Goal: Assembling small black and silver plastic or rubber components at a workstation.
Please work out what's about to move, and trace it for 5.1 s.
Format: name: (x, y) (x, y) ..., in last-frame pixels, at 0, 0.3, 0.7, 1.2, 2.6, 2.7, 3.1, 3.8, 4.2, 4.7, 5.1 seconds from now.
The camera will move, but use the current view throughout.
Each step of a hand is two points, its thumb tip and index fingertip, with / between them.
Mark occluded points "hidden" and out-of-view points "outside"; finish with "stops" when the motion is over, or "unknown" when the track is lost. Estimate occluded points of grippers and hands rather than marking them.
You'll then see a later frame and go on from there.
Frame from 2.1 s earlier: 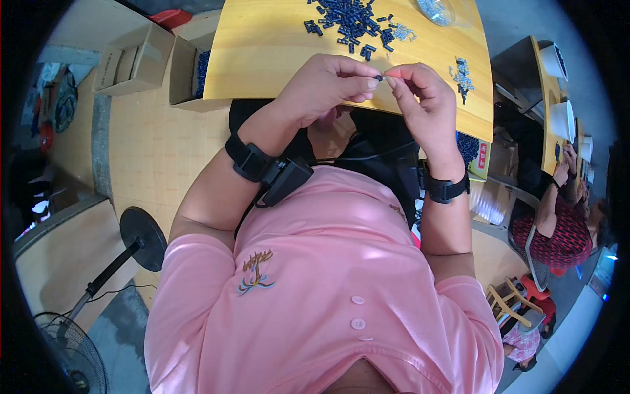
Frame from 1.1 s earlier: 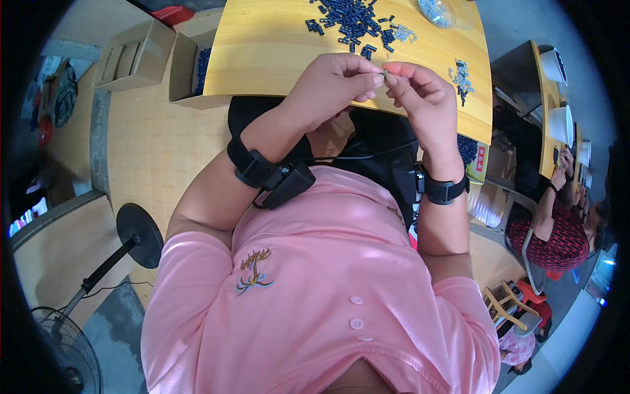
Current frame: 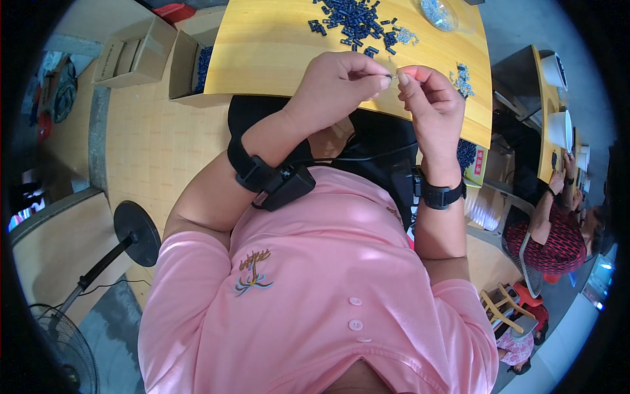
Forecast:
small black plastic insert: (389, 76) (389, 77) (381, 75) (375, 87) (343, 58) (344, 57) (344, 56) (340, 60) stops
left hand: (386, 83)/(384, 78) (386, 84)/(384, 78) (380, 80)/(376, 79) (372, 77)/(373, 83) (335, 56)/(343, 62) (334, 56)/(343, 62) (335, 53)/(343, 60) (334, 59)/(340, 65) stops
right hand: (403, 78)/(402, 73) (397, 78)/(398, 76) (389, 84)/(390, 77) (372, 90)/(380, 77) (556, 310)/(552, 276) (558, 306)/(556, 272) (565, 300)/(563, 261) (407, 34)/(408, 30) (398, 31)/(396, 29) (413, 31)/(414, 27) (406, 31)/(406, 28)

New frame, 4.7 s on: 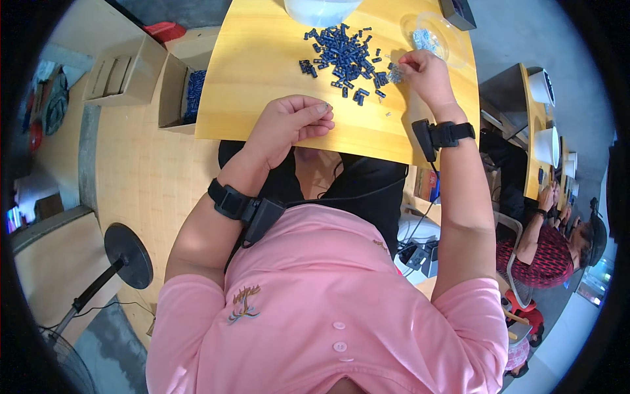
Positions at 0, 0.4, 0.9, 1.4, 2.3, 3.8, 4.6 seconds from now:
small black plastic insert: (329, 106) (326, 108) (326, 108) (325, 107) (361, 119) (368, 125) (370, 136)
black plastic sleeve: hidden hidden hidden (386, 66) (386, 105) (374, 118) (373, 127)
left hand: (320, 105)/(327, 110) (320, 107)/(325, 110) (319, 108)/(327, 111) (318, 107)/(326, 111) (355, 125)/(357, 120) (365, 132)/(365, 130) (362, 136)/(370, 143)
right hand: (402, 65)/(403, 60) (395, 66)/(395, 61) (394, 64)/(391, 61) (393, 65)/(389, 61) (389, 112)/(387, 96) (379, 125)/(380, 109) (378, 130)/(373, 118)

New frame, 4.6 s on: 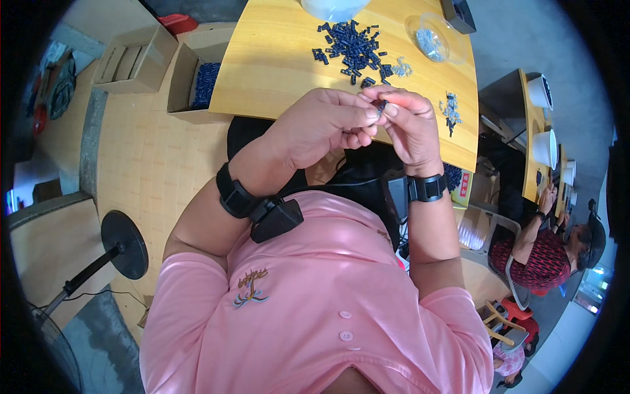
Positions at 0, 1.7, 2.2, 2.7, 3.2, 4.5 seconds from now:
black plastic sleeve: (382, 104) hidden hidden (396, 103) (395, 104) (383, 97)
left hand: (372, 111)/(379, 120) (368, 110)/(374, 118) (370, 103)/(376, 106) (377, 114)/(381, 110) (376, 113)/(380, 103) (375, 104)/(374, 107)
right hand: (386, 108)/(382, 96) (380, 112)/(372, 99) (382, 94)/(383, 83) (401, 104)/(399, 88) (398, 106)/(400, 93) (376, 116)/(383, 90)

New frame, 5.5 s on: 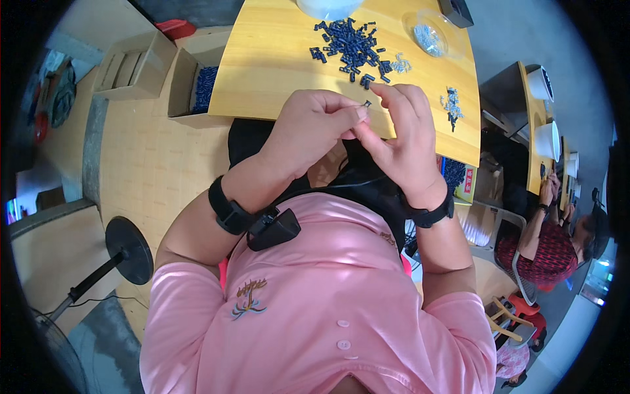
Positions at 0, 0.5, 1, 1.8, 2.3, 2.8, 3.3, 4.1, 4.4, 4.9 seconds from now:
black plastic sleeve: (368, 103) (362, 122) (311, 101) (241, 81) hidden hidden hidden hidden hidden hidden
small black plastic insert: hidden hidden hidden hidden hidden (371, 78) (371, 78) (364, 88) (361, 93) (365, 96)
left hand: (366, 109)/(368, 117) (358, 125)/(357, 132) (331, 124)/(333, 128) (242, 86)/(249, 91) (185, 71)/(189, 75) (277, 50)/(283, 47) (325, 81)/(328, 81) (342, 88)/(342, 85) (352, 95)/(352, 89) (357, 94)/(359, 91)
right hand: (368, 114)/(379, 99) (357, 129)/(374, 128) (338, 137)/(346, 133) (356, 121)/(365, 105) (382, 129)/(386, 114) (376, 130)/(380, 121) (375, 94)/(381, 91) (369, 97)/(375, 93) (365, 103)/(372, 97) (365, 107)/(372, 99)

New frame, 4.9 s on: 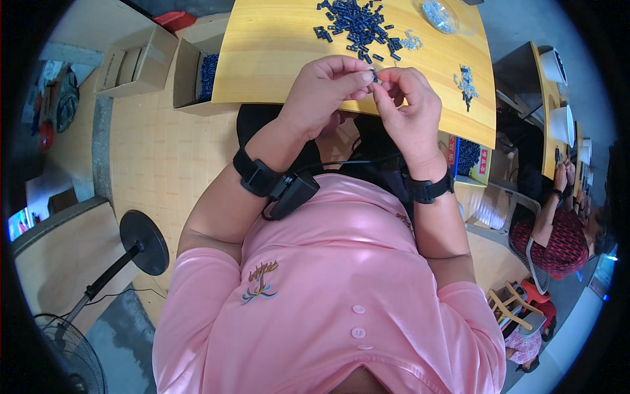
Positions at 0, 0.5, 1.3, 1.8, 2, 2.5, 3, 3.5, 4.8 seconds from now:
small black plastic insert: (375, 76) (370, 77) (350, 71) (348, 71) (346, 71) (346, 71) (346, 71) (361, 79) (357, 67)
tiny silver spring: (404, 77) (404, 77) (404, 77) (404, 77) (404, 77) (404, 77) (402, 76) hidden (359, 67)
left hand: (366, 74)/(368, 70) (366, 81)/(368, 79) (348, 74)/(347, 74) (344, 74)/(347, 76) (343, 73)/(347, 75) (342, 75)/(346, 75) (342, 74)/(346, 74) (356, 84)/(358, 81) (354, 76)/(355, 74)
right hand: (376, 87)/(383, 79) (377, 96)/(380, 81) (420, 97)/(424, 94) (411, 65)/(413, 63) (414, 69)/(417, 68) (420, 84)/(420, 80) (410, 80)/(409, 75) (396, 79)/(391, 72) (374, 78)/(373, 64)

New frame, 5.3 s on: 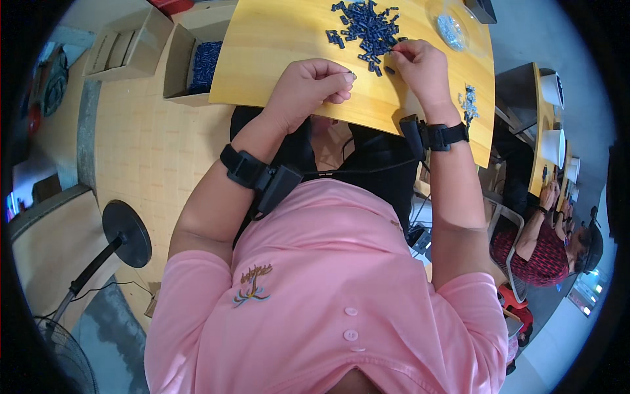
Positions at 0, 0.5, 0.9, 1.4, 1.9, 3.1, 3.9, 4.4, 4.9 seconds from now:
small black plastic insert: (351, 74) (350, 73) (348, 73) (372, 86) (393, 102) (399, 105) (401, 105) hidden hidden
tiny silver spring: (354, 77) (353, 76) (351, 75) (376, 88) hidden hidden hidden hidden hidden
black plastic sleeve: hidden (386, 52) (400, 56) (393, 84) (397, 98) (403, 100) (404, 101) (403, 110) (396, 117)
right hand: (397, 53)/(397, 50) (393, 54)/(392, 52) (402, 65)/(405, 62) (400, 83)/(398, 75) (405, 99)/(406, 88) (409, 103)/(412, 94) (385, 122)/(409, 98) (391, 125)/(411, 110) (387, 127)/(401, 119)

